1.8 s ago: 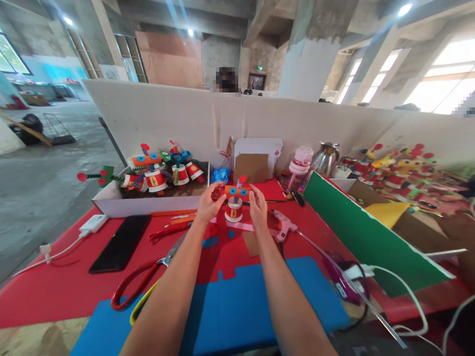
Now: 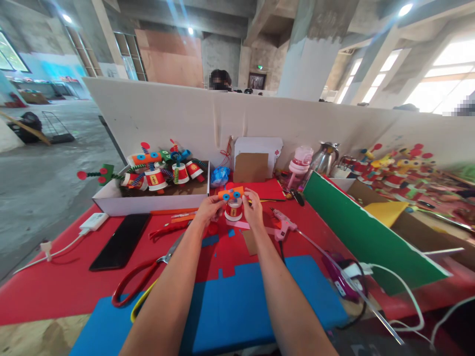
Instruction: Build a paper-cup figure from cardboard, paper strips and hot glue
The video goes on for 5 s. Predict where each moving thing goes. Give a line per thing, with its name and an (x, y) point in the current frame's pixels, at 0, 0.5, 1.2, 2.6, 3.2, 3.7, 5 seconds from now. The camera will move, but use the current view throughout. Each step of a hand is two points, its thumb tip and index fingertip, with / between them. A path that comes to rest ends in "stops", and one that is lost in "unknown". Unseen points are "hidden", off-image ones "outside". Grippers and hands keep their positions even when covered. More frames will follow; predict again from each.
left hand: (230, 199)/(228, 203) (230, 200)/(228, 202) (230, 195)/(228, 193) (215, 186)/(215, 189) (227, 189)/(224, 193) (232, 197)/(230, 199) (230, 198)/(228, 201)
right hand: (244, 196)/(240, 195) (244, 196)/(240, 195) (248, 193)/(244, 190) (257, 193)/(253, 193) (250, 194)/(248, 194) (248, 193)/(244, 193) (247, 194)/(241, 190)

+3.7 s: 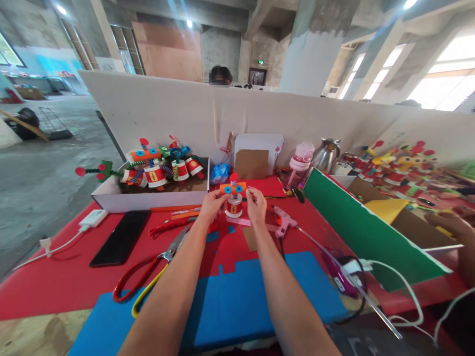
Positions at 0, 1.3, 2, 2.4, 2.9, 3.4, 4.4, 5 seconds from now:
small brown cardboard piece: (250, 239) (250, 239) (250, 239) (250, 239) (250, 239) (248, 236) (223, 218) (219, 220)
left hand: (233, 194)/(230, 196) (231, 195)/(228, 198) (232, 192)/(227, 196) (229, 190)/(226, 190) (207, 171)/(210, 180) unknown
right hand: (248, 190)/(244, 190) (247, 191)/(242, 187) (250, 190)/(246, 185) (255, 189)/(251, 185) (266, 195)/(262, 194) (248, 240)/(249, 231) (226, 219)/(227, 218) (226, 219)/(223, 220)

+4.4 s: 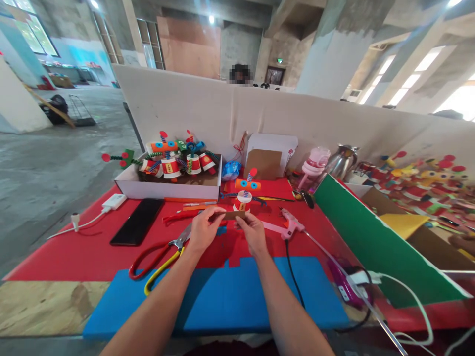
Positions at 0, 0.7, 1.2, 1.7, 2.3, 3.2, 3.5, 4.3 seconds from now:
small brown cardboard piece: (234, 215) (230, 216) (225, 214) (224, 213) (225, 213) (226, 215) (224, 219) (221, 215)
left hand: (224, 213)/(224, 212) (226, 216)/(223, 217) (222, 213)/(220, 212) (229, 219)/(227, 219) (227, 219)/(226, 221) (227, 218)/(227, 218) (227, 222)/(228, 220) (227, 218)/(224, 225)
right hand: (235, 216)/(236, 215) (236, 216)/(232, 216) (231, 218)/(228, 219) (225, 223)/(225, 226) (226, 222)/(227, 226) (229, 220)/(230, 226) (229, 222)/(230, 230) (223, 226)/(224, 229)

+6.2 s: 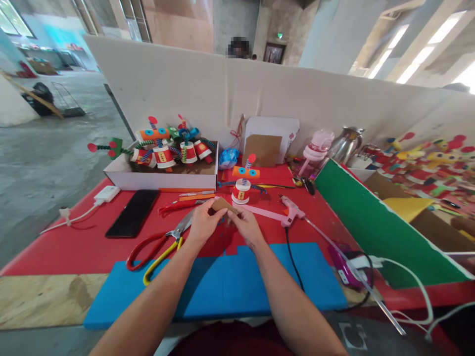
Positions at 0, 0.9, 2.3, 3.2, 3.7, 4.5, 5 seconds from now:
small brown cardboard piece: (222, 206) (226, 207) (235, 214) (233, 213) stops
left hand: (225, 208)/(223, 205) (224, 208)/(224, 202) (228, 213)/(235, 212) (226, 210)/(232, 208) stops

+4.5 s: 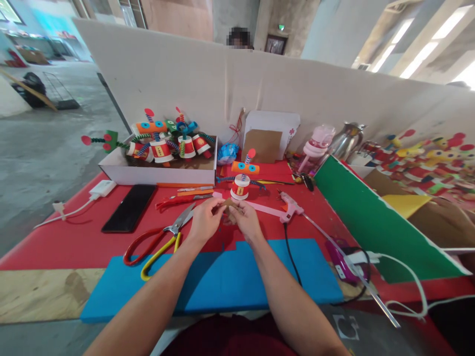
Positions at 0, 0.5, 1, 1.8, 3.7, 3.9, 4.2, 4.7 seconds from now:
small brown cardboard piece: (230, 207) (230, 207) (231, 208) (232, 211) (230, 216) stops
left hand: (224, 205)/(227, 204) (223, 205)/(228, 205) (223, 205)/(226, 206) (224, 205)/(228, 206) (150, 200)/(134, 191) (121, 207)/(122, 196) (109, 226)/(118, 218) (97, 202)/(110, 196)

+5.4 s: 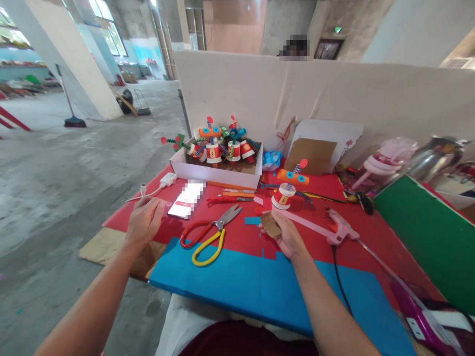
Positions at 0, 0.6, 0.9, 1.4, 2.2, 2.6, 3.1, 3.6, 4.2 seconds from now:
small brown cardboard piece: (271, 225) (270, 225) (271, 224) (290, 215) (278, 218) (278, 217) (279, 222) (281, 223) (282, 227)
left hand: (163, 202)/(168, 209) (167, 205)/(172, 210) (171, 203)/(177, 208) (283, 206)/(285, 209) (275, 210)/(275, 215) (275, 208)/(273, 213) (278, 212)/(273, 219) (277, 214)/(274, 217) (274, 216)/(279, 215)
right hand: (269, 210)/(265, 213) (270, 209)/(264, 214) (272, 207)/(266, 213) (290, 206)/(292, 209) (275, 210)/(278, 211) (287, 205)/(278, 211) (281, 212)/(279, 209) (281, 214)/(283, 211) (279, 216)/(281, 216)

